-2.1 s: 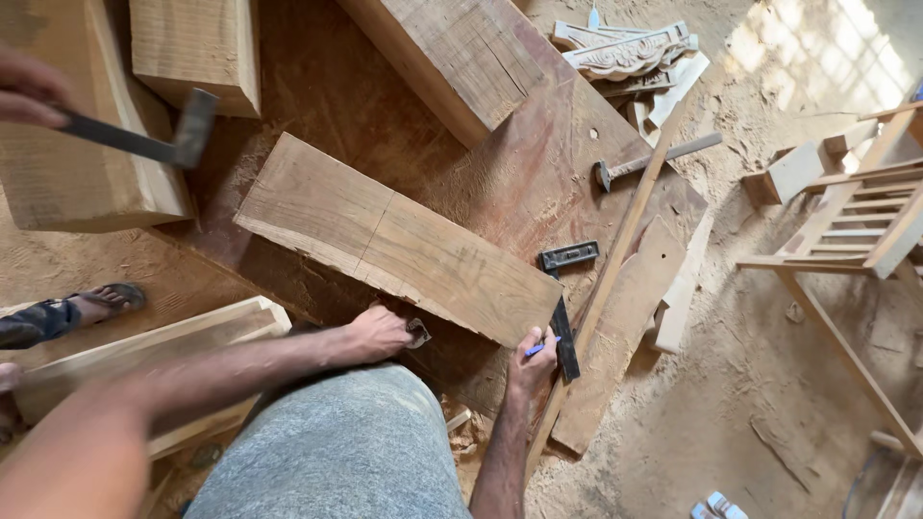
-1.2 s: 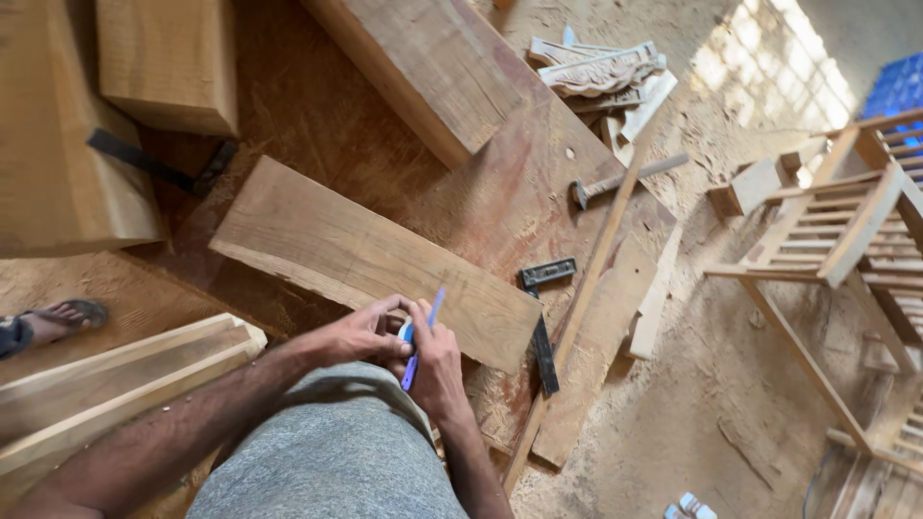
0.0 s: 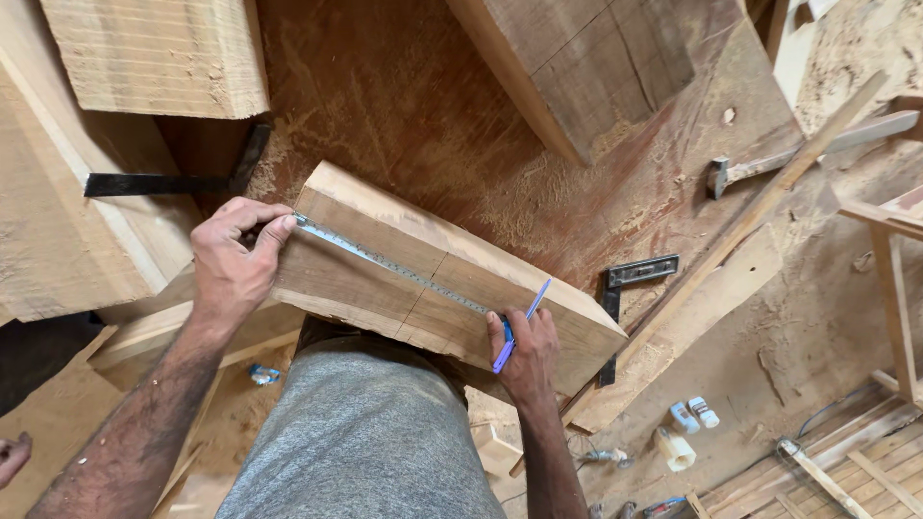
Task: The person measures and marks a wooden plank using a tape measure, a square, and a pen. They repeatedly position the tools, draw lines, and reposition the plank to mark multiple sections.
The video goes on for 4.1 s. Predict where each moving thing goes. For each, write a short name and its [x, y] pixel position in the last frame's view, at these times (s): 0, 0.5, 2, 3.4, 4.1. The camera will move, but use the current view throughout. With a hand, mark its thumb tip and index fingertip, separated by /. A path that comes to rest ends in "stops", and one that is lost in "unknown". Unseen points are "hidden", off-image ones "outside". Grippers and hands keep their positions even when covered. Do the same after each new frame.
blue tape measure: [505, 329] [501, 323] [457, 379] [433, 388] [583, 395]
purple-blue pen: [522, 324] [517, 323] [473, 368] [439, 413] [609, 385]
left hand: [290, 219]/[287, 210] [284, 215]/[283, 208] [321, 265]/[319, 253] [433, 357]/[429, 344] [312, 245]/[271, 218]
right hand: [489, 316]/[502, 312] [485, 313]/[496, 311] [433, 376]/[453, 348] [407, 425]/[402, 389] [596, 371]/[592, 356]

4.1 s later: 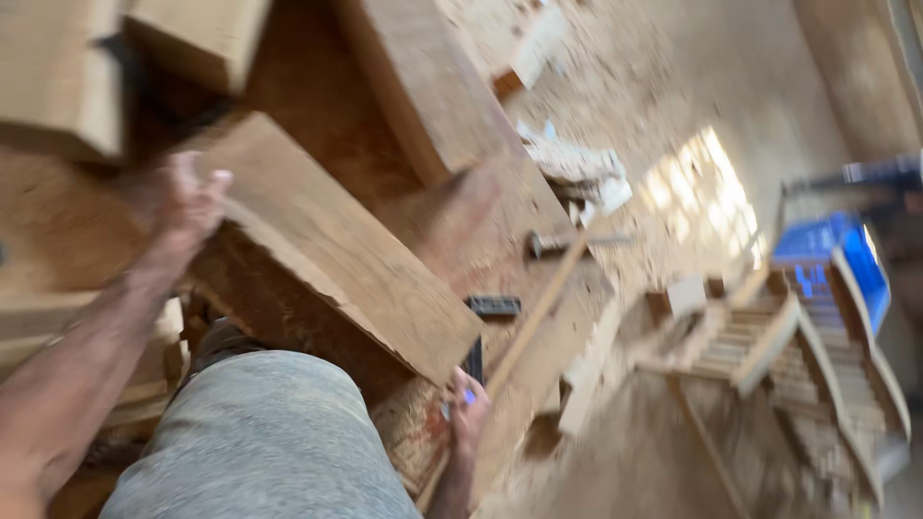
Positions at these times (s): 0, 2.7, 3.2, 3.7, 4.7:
thick wooden plank: [335, 248] [240, 231] hidden hidden [204, 213]
blue tape measure: [446, 409] [336, 428] [392, 388] [428, 359] [428, 359]
purple-blue pen: [469, 396] [346, 426] [403, 393] [356, 348] [175, 305]
left hand: [225, 172]/[193, 150] [300, 121]/[276, 105] unknown
right hand: [457, 374]/[454, 373] [325, 426]/[326, 408] [390, 376]/[398, 368] [326, 349]/[351, 319] [133, 330]/[199, 266]

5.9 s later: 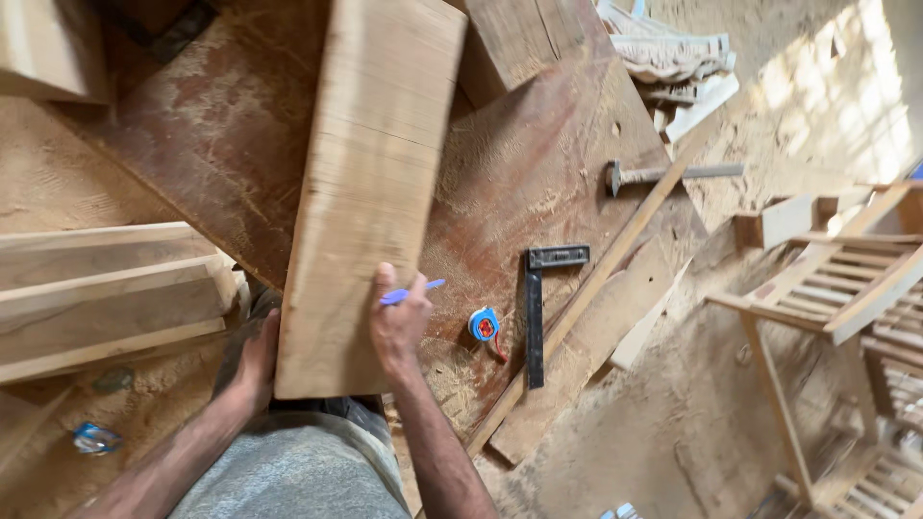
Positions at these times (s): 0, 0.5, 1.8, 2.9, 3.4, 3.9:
thick wooden plank: [368, 195] [409, 203] [445, 208] [329, 185] [291, 201] [234, 254]
purple-blue pen: [411, 291] [458, 305] [487, 302] [370, 322] [373, 342] [255, 499]
left hand: [275, 312]/[302, 323] [358, 378]/[327, 370] [413, 345]/[377, 280] [256, 319]/[261, 313] [262, 315]/[308, 321] [307, 358]/[356, 366]
right hand: [384, 266]/[397, 277] [447, 285]/[449, 268] [461, 290]/[468, 275] [322, 309]/[334, 295] [333, 344]/[363, 303] [196, 509]/[237, 449]

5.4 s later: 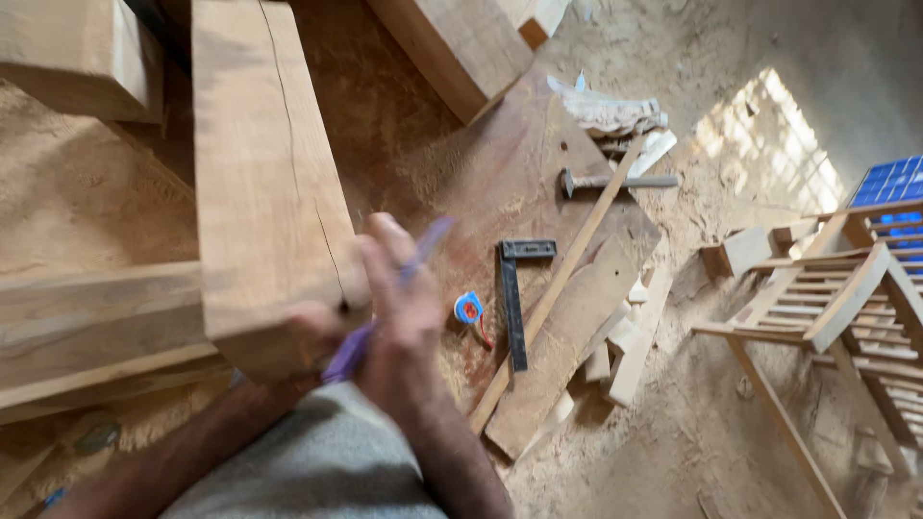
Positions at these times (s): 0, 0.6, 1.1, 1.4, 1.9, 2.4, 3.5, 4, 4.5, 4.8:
thick wooden plank: [271, 180] [329, 212] [376, 226] [377, 228] [360, 108] [455, 203] [340, 199] [325, 142] [297, 38] [382, 131]
purple-blue pen: [387, 300] [417, 304] [449, 301] [454, 278] [464, 234] hidden [464, 231] [480, 251] [476, 227] [491, 226]
left hand: [320, 290]/[360, 293] [350, 325]/[380, 328] [327, 306]/[351, 327] [305, 177]/[340, 199] [337, 50]/[379, 70] [366, 110]/[394, 133] outside unknown
right hand: [299, 316]/[363, 246] [376, 285]/[413, 277] [422, 290]/[402, 298] [427, 286]/[404, 294] [449, 202]/[423, 211] [491, 211]/[465, 207] [467, 221]/[443, 211] [480, 234]/[459, 230] [462, 213]/[458, 204] [471, 224]/[465, 209]

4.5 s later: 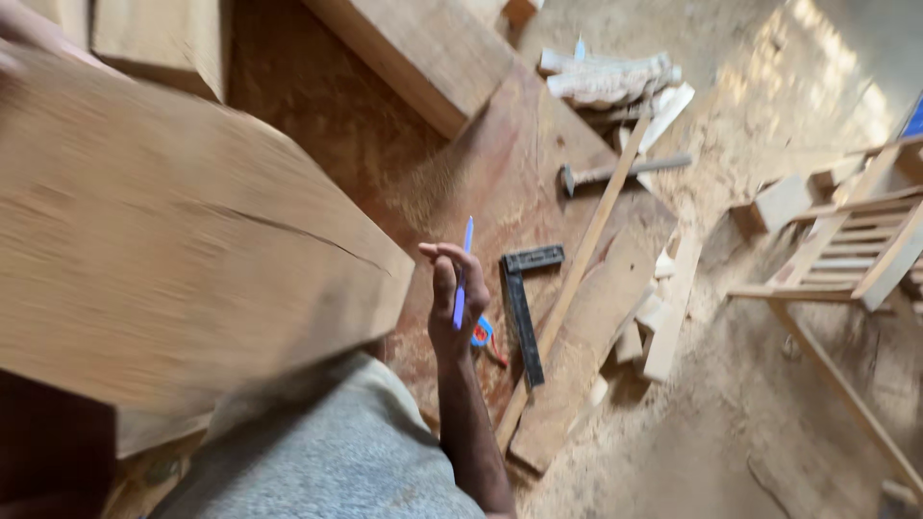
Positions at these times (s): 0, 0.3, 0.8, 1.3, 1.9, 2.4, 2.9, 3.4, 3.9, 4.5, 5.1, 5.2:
thick wooden plank: [180, 238] [291, 293] [403, 298] [409, 273] [374, 251] [447, 221] [452, 132] [375, 186] [365, 243] [366, 236] [385, 135] [379, 104]
purple-blue pen: [463, 272] [473, 282] [499, 309] [561, 373] [472, 334] [569, 214] hidden hidden hidden hidden [492, 172] [495, 137]
left hand: [36, 124]/[99, 44] [215, 225]/[282, 180] [291, 193]/[362, 119] [357, 214]/[371, 158] [281, 209]/[285, 192] [310, 298]/[314, 182] [381, 245]/[327, 116] [368, 165]/[271, 112] [349, 186]/[298, 190] [282, 130]/[329, 148] [243, 86]/[290, 100] [243, 77]/[275, 82]
right hand: [445, 263]/[442, 249] [457, 271]/[452, 251] [513, 297]/[500, 265] [499, 449]/[555, 335] [384, 338]/[495, 265] [525, 200]/[567, 179] [481, 153]/[446, 167] [414, 182]/[390, 200] [421, 267]/[403, 284] [444, 249]/[420, 256] [454, 149]/[424, 147] [447, 119]/[418, 121]

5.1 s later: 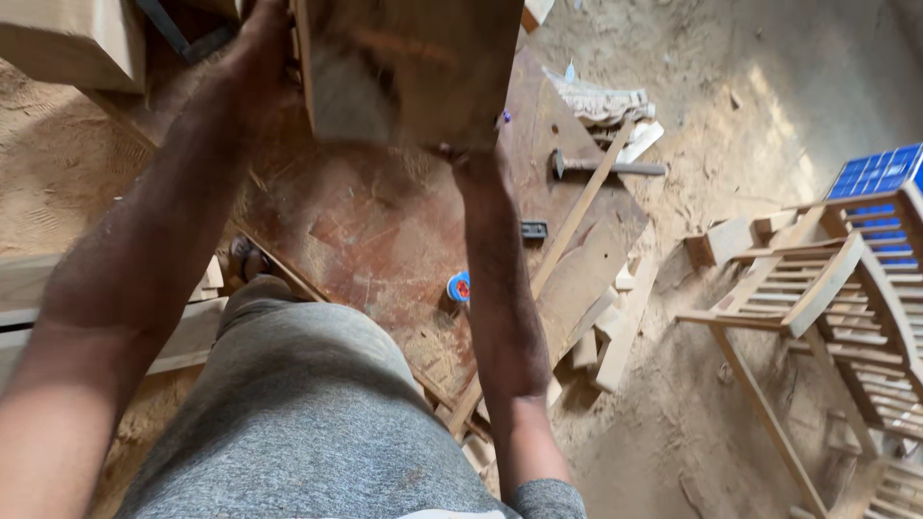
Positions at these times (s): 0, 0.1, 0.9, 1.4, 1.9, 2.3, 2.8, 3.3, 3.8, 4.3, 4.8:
thick wooden plank: [411, 65] [412, 31] [370, 94] [339, 200] [350, 147] [350, 147] [353, 148] [355, 160] stops
blue tape measure: [460, 288] [460, 288] [460, 288] [460, 288] [460, 288] [462, 296] [471, 290] [382, 333] [453, 301] [434, 300] [433, 296]
purple-blue pen: [506, 118] [515, 82] [476, 147] [409, 310] [408, 268] [484, 301] [486, 293] [402, 309] [466, 292] [446, 287] [445, 284]
left hand: outside/[320, 18] outside outside/[322, 19] [278, 212]/[321, 213] [284, 186]/[303, 195] [311, 198]/[299, 173] [307, 276]/[273, 248] [368, 342]/[365, 337] [265, 274]/[266, 275] [288, 282]/[275, 286] [358, 336]/[373, 308]
right hand: [476, 86]/[444, 86] [476, 53]/[445, 57] [478, 119]/[450, 114] [395, 286]/[377, 289] [395, 244]/[385, 242] [452, 289]/[473, 282] [454, 292]/[473, 276] [357, 355]/[380, 293] [438, 301]/[454, 304] [417, 298]/[434, 302] [415, 296]/[431, 300]

